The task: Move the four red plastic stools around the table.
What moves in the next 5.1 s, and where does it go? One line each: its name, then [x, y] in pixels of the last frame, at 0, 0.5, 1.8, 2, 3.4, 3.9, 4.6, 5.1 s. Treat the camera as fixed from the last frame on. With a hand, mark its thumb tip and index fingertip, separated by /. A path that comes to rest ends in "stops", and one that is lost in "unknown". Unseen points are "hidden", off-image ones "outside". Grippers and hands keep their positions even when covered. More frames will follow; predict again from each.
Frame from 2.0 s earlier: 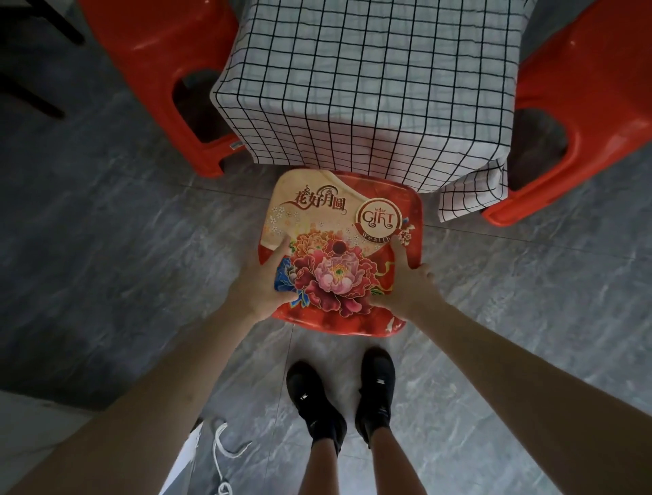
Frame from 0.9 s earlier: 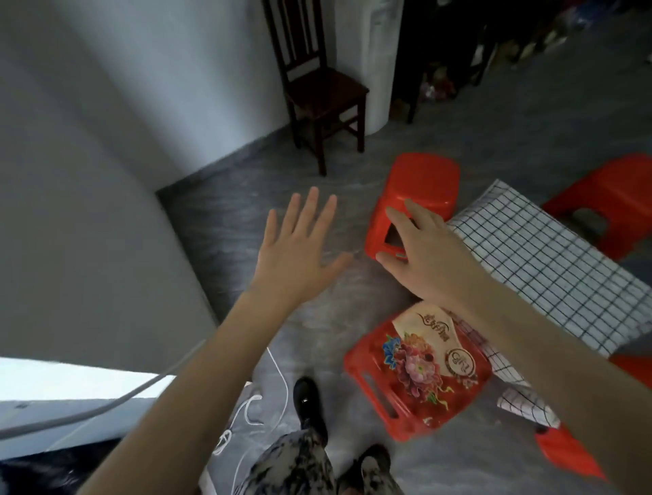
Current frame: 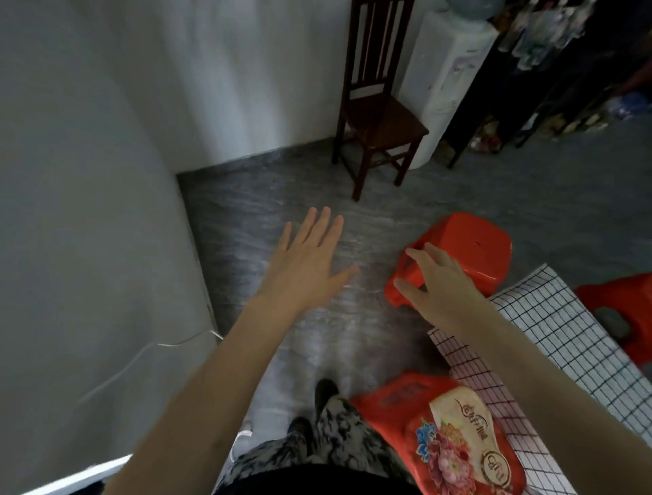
left hand: [356, 263]/[338, 209] [357, 167]/[344, 129] [400, 57]/[422, 41] [424, 76]/[453, 66] [522, 152]/[543, 167] [466, 210]/[492, 229] [449, 215]/[479, 236] [471, 212]/[488, 239]
right hand: [396, 281]/[409, 249] [388, 176]/[398, 158] [417, 99]/[443, 98] [437, 120]/[465, 126] [494, 167]/[518, 187] [465, 210]/[478, 229] [468, 240]/[485, 264] [464, 239]/[474, 259]

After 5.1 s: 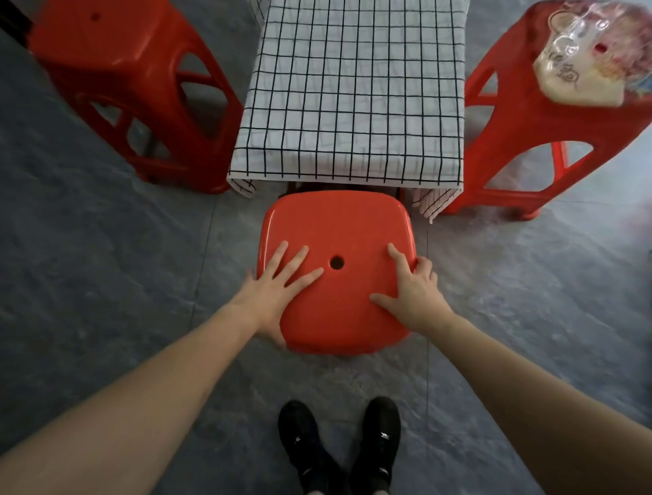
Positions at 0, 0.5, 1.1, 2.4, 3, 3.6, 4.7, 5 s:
left hand: [290, 348]/[320, 265] [309, 300]/[275, 233] [322, 322]/[311, 242] outside unknown
right hand: [371, 294]/[393, 243] [365, 305]/[393, 245] [367, 354]/[388, 265] unknown

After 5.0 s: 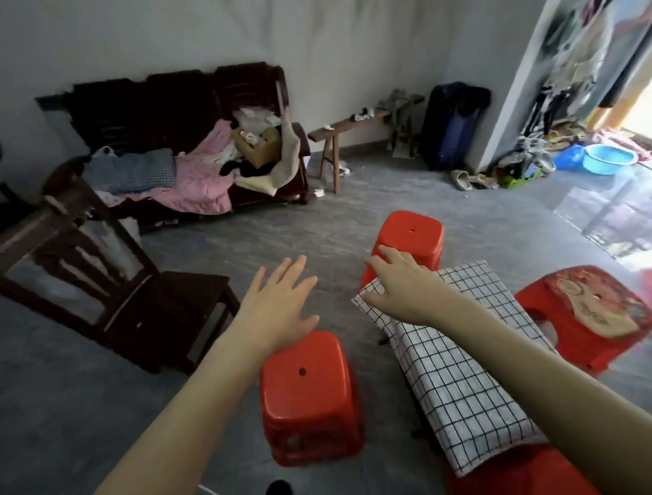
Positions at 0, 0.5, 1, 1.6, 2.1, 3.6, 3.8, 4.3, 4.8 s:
plain red plastic stool: [309, 396] [309, 396] [309, 396] [309, 396] [309, 396] [345, 398] [348, 397] [359, 393] [360, 393]
left hand: [319, 311]/[317, 269] [347, 336]/[368, 302] [335, 420]/[376, 393] [247, 374]/[283, 355] [248, 355]/[274, 347] [286, 379]/[317, 365] [290, 376]/[320, 364] [300, 372]/[330, 359] [299, 376]/[329, 357]
right hand: [362, 293]/[367, 256] [388, 334]/[425, 301] [352, 471]/[411, 454] [273, 417]/[321, 409] [264, 382]/[301, 377] [289, 409]/[330, 387] [291, 410]/[334, 386] [303, 403]/[341, 385] [304, 405]/[341, 387]

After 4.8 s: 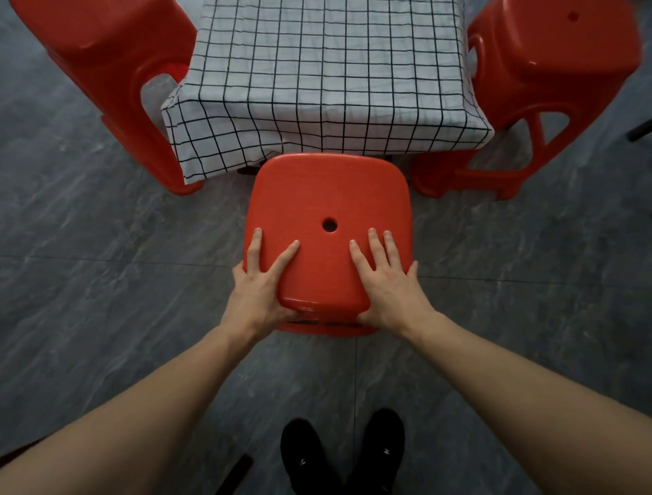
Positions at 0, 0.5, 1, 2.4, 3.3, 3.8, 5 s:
plain red plastic stool: [329, 238] [316, 235] [326, 233] [287, 209] stops
left hand: [305, 317]/[296, 241] [280, 312]/[273, 242] [284, 303]/[286, 236] unknown
right hand: [359, 318]/[355, 238] [336, 316]/[333, 239] [355, 313]/[346, 238] unknown

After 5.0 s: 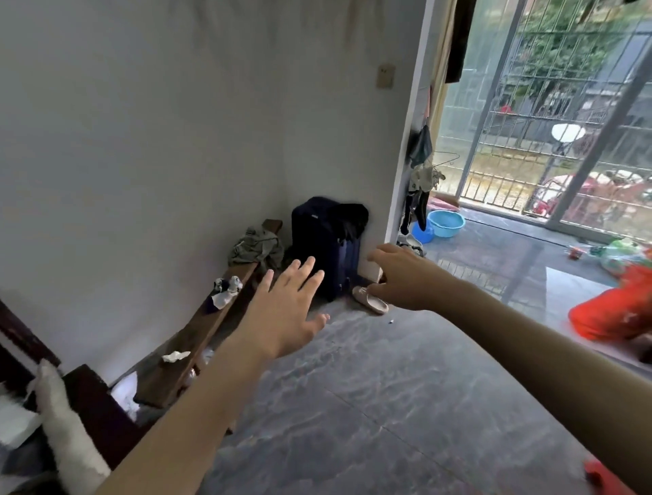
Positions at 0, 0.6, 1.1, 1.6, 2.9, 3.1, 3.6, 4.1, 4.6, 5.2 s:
left hand: [327, 308]/[322, 263] [393, 229]/[395, 203] [490, 233]/[504, 217] [539, 309]/[578, 312] [573, 488]/outside [575, 484]/outside outside outside outside outside
right hand: [367, 288]/[368, 263] [437, 231]/[444, 215] [544, 256]/[568, 248] [606, 367]/outside outside outside outside outside outside outside

